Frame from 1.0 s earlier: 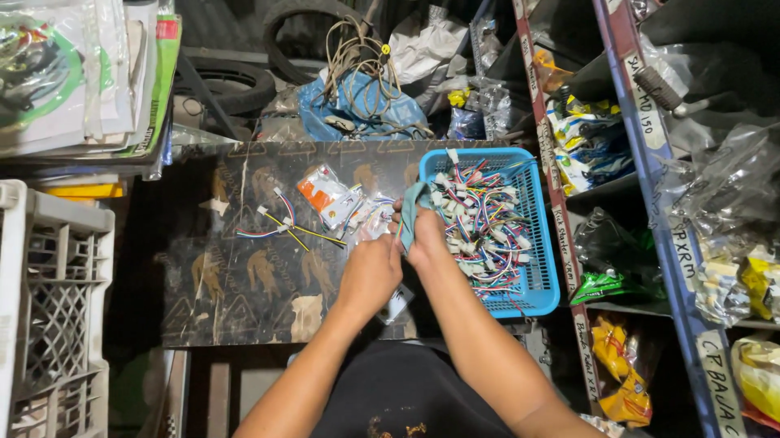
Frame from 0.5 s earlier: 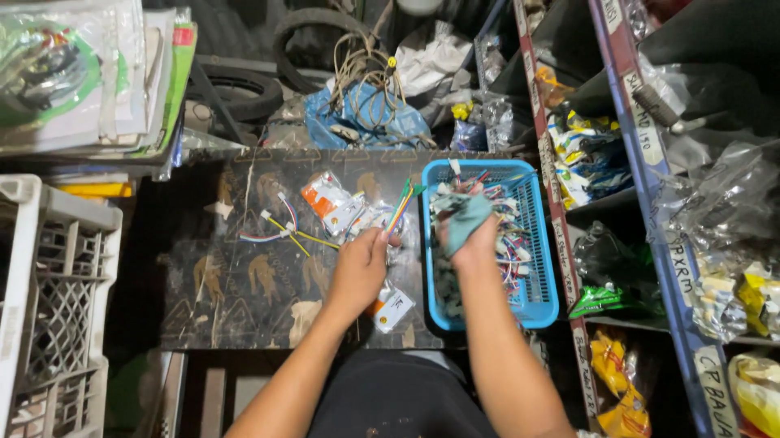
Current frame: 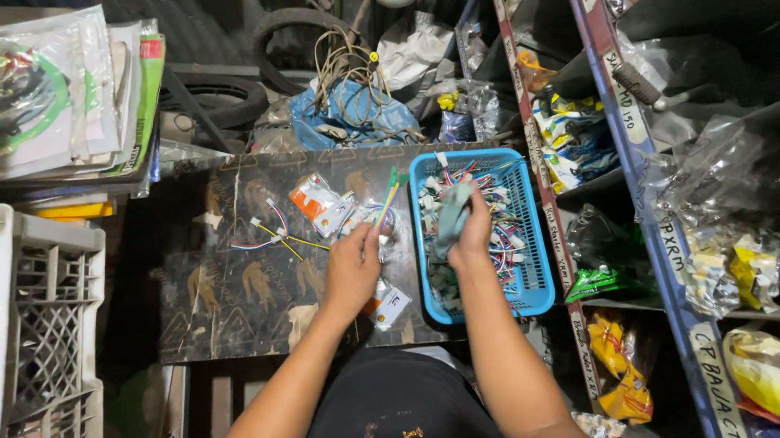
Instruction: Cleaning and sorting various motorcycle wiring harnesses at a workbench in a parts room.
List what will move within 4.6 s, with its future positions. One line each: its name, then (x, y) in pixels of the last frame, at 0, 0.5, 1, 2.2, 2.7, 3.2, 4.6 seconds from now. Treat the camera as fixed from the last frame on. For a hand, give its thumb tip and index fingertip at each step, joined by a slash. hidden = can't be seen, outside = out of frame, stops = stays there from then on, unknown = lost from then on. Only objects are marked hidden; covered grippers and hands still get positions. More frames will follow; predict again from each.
teal cloth rag: (452, 219) (415, 231) (426, 225) (401, 268) (341, 271) (324, 242) (503, 274)
multicolored wiring harness: (386, 204) (394, 211) (393, 212) (309, 210) (269, 210) (282, 208) (508, 243)
small green plastic connector: hidden hidden (433, 193) (386, 239) hidden hidden (296, 271)
left hand: (374, 231)/(388, 235) (375, 235)/(388, 245) (375, 234)/(391, 248) (313, 231)/(327, 229) (300, 230)/(298, 226) (315, 234)/(318, 230) (485, 274)/(490, 283)
right hand: (478, 175)/(457, 189) (427, 195)/(418, 199) (440, 190)/(428, 195) (384, 239)/(381, 233) (337, 222)/(328, 216) (331, 225)/(328, 247) (506, 247)/(497, 266)

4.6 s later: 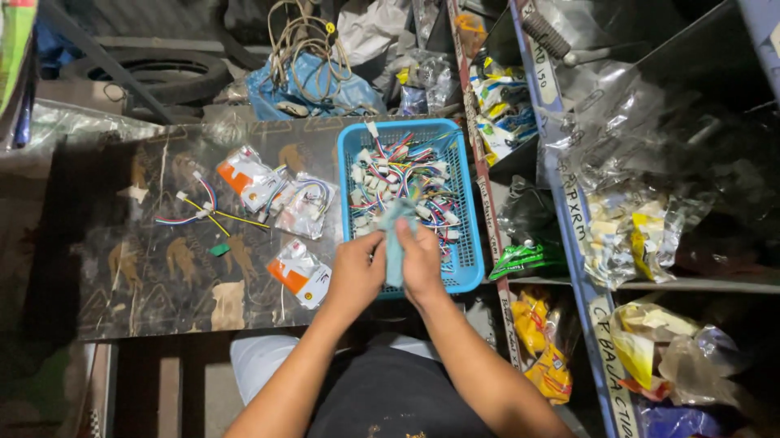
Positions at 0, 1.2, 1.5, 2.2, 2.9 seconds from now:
teal cloth rag: (395, 241) (321, 225) (297, 206) (292, 182) (242, 222)
multicolored wiring harness: (406, 209) (283, 193) (259, 194) (167, 199) (190, 194)
left hand: (384, 243)/(390, 253) (263, 222)/(278, 225) (231, 221)/(247, 227) (147, 221)/(163, 242) (161, 215)/(180, 224)
right hand: (398, 212)/(390, 233) (309, 167)/(302, 179) (286, 159)/(287, 164) (274, 130)/(280, 141) (221, 178)/(217, 173)

